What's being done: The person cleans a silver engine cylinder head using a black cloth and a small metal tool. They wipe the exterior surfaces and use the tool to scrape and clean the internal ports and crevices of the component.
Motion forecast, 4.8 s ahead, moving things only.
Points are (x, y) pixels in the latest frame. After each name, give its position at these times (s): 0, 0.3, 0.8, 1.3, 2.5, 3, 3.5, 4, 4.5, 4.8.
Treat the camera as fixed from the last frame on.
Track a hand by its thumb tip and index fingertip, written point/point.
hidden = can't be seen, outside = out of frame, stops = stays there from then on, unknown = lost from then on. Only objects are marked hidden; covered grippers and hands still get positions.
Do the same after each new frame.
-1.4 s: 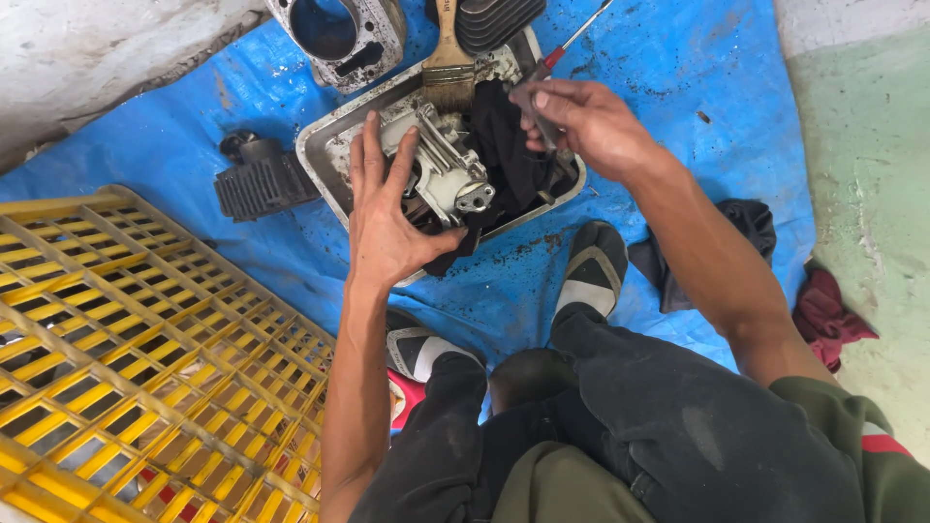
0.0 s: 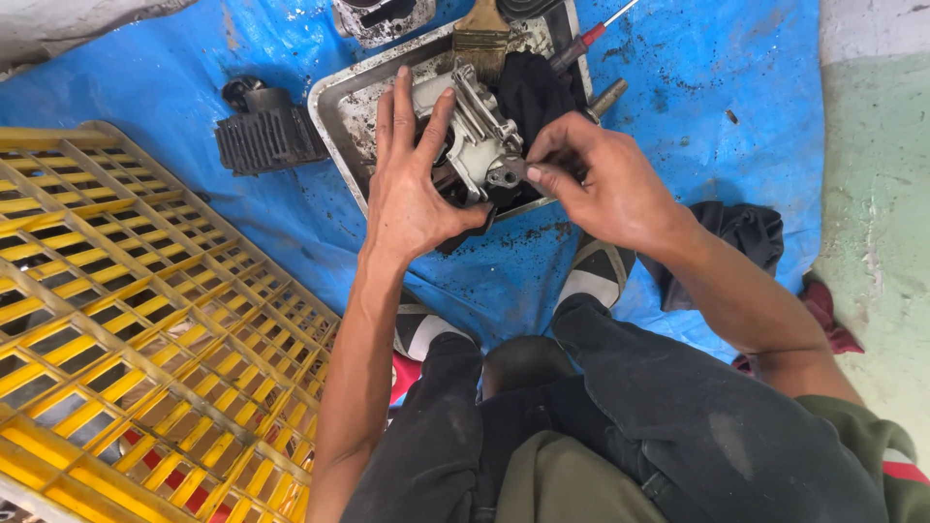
small folded dark grey sandpaper: (535, 170) (534, 172) (534, 159) (520, 157) (511, 167) (510, 168) (504, 166) (507, 172) stops
right hand: (535, 172)/(532, 148) (540, 176)/(505, 144) (539, 169)/(524, 149) (540, 173)/(520, 151) (524, 162)/(527, 162) (525, 167)/(526, 163) (519, 171)/(521, 167) (523, 181)/(524, 180) stops

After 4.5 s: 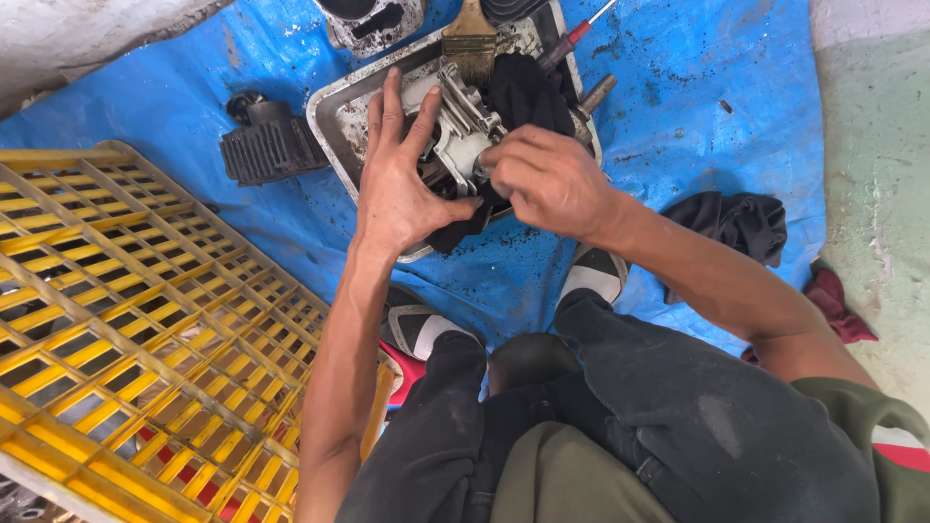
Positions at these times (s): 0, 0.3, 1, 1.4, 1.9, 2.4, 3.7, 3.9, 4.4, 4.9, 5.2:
small folded dark grey sandpaper: (493, 176) (490, 175) (487, 172) (486, 173) (487, 171) (533, 163) (503, 163) (502, 173) (502, 168) (521, 178) (562, 125)
left hand: (470, 208)/(438, 92) (468, 209)/(437, 94) (470, 210)/(435, 94) (470, 209)/(435, 89) (470, 208)/(436, 92) (464, 208)/(438, 92) (456, 199)/(448, 76) stops
right hand: (515, 184)/(504, 179) (511, 183)/(507, 181) (515, 184)/(510, 182) (512, 183)/(508, 181) (510, 184)/(514, 184) (510, 158)/(538, 164) (500, 168)/(517, 172) (501, 167)/(515, 172) (501, 168)/(512, 169) (501, 186)/(521, 187) (545, 124)/(537, 106)

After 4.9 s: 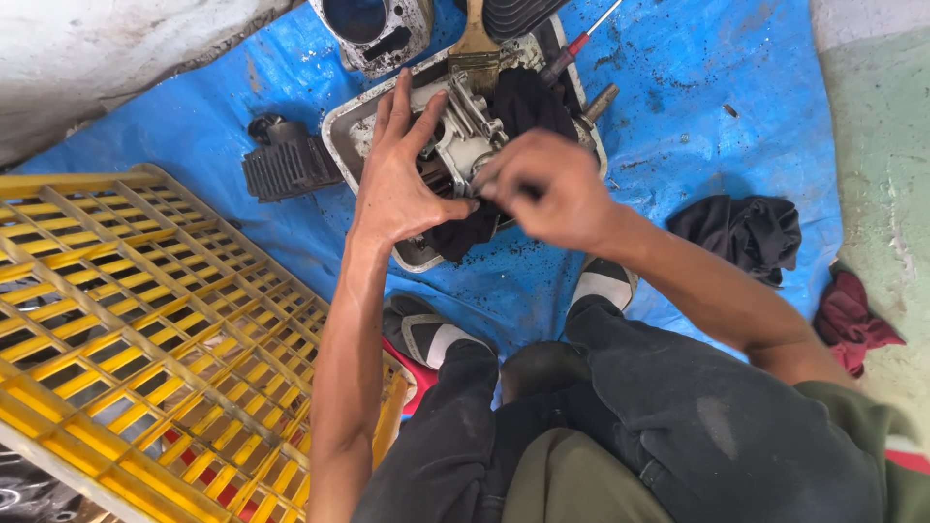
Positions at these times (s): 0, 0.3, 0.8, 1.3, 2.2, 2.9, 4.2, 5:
small folded dark grey sandpaper: (516, 189) (555, 137) (507, 157) (498, 162) (505, 158) (567, 124) (507, 160) (511, 154)
right hand: (497, 197)/(516, 197) (538, 137)/(529, 120) (518, 163)/(504, 140) (513, 167)/(494, 144) (521, 169)/(513, 157) (551, 132)/(539, 114) (523, 160)/(509, 149) (525, 160)/(516, 152)

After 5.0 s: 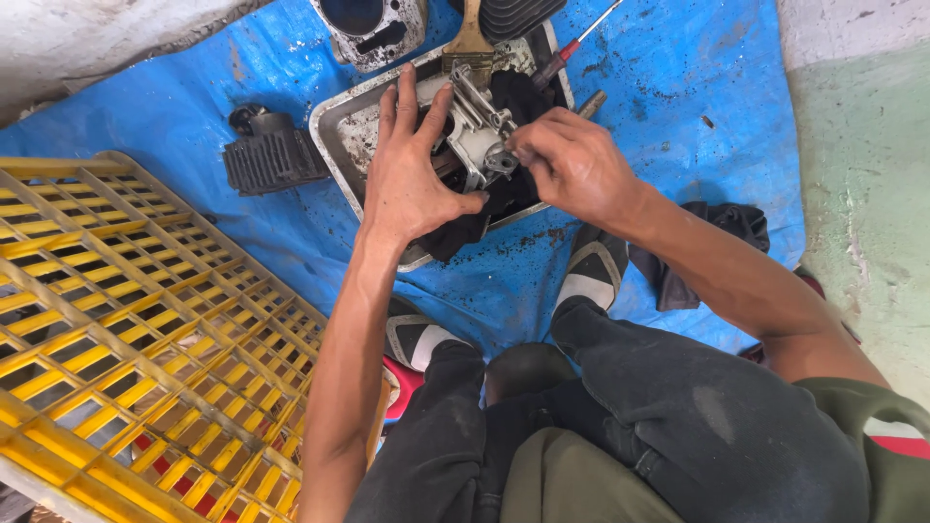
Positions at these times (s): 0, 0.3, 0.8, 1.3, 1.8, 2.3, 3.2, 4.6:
small folded dark grey sandpaper: (517, 150) (515, 151) (509, 156) (569, 142) (565, 128) (547, 143) (535, 164) (517, 161)
left hand: (475, 203)/(448, 87) (475, 203)/(447, 85) (473, 203)/(448, 87) (473, 204)/(448, 88) (474, 213)/(456, 89) (480, 215)/(463, 98) stops
right hand: (530, 156)/(523, 148) (528, 156)/(524, 153) (526, 157)/(526, 156) (568, 150)/(561, 142) (552, 143)/(545, 112) (537, 156)/(528, 128) (525, 172)/(514, 152) (521, 163)/(507, 150)

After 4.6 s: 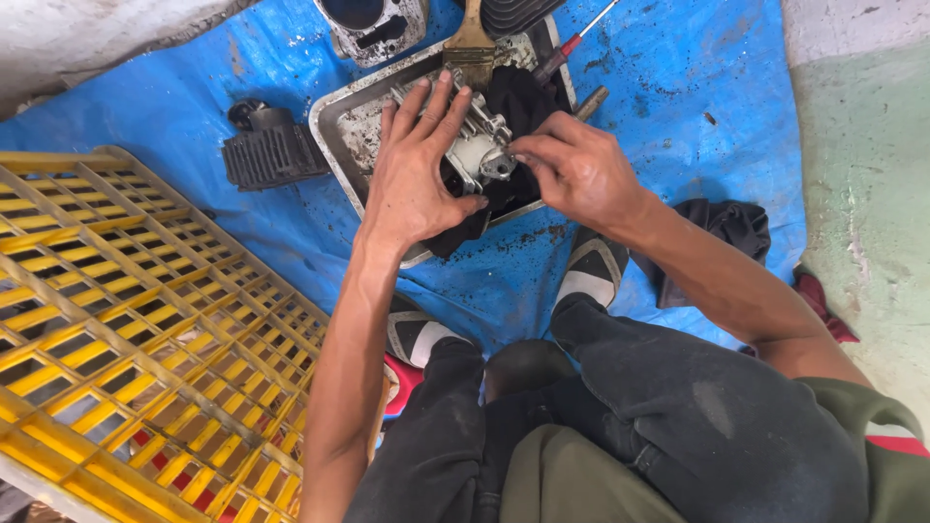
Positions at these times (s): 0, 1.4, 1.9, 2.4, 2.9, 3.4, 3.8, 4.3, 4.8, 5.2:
small folded dark grey sandpaper: (517, 157) (512, 149) (502, 151) (492, 162) hidden hidden hidden hidden (544, 150) (530, 114)
left hand: (479, 209)/(466, 89) (478, 205)/(467, 87) (477, 204)/(466, 85) (479, 207)/(465, 85) (479, 208)/(466, 84) (478, 209)/(466, 86) (480, 206)/(466, 82) (479, 207)/(465, 85) (481, 214)/(478, 95) (490, 188)/(433, 82)
right hand: (521, 159)/(508, 146) (524, 156)/(509, 139) (523, 166)/(501, 148) (514, 171)/(490, 151) (515, 182)/(487, 162) (515, 177)/(484, 160) (513, 183)/(483, 164) (514, 177)/(484, 160) (528, 151)/(524, 140) (511, 115)/(506, 100)

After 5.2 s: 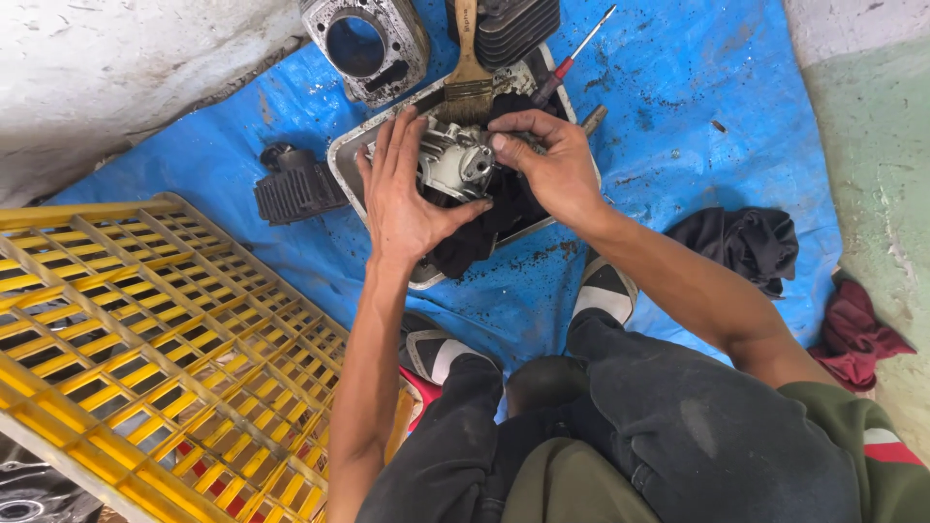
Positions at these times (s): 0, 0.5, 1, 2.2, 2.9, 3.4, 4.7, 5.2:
small folded dark grey sandpaper: (516, 139) (478, 166) hidden (483, 162) hidden hidden (517, 142) (506, 155)
left hand: (484, 211)/(422, 119) (487, 211)/(424, 125) (483, 213)/(421, 125) (482, 212)/(422, 127) (482, 213)/(423, 125) (481, 213)/(422, 125) (483, 220)/(424, 126) (485, 216)/(453, 138)
right hand: (498, 142)/(493, 129) (496, 168)/(472, 154) (498, 186)/(460, 172) (489, 163)/(474, 151) (504, 180)/(461, 168) (503, 183)/(462, 175) (509, 143)/(499, 125) (511, 149)/(500, 111)

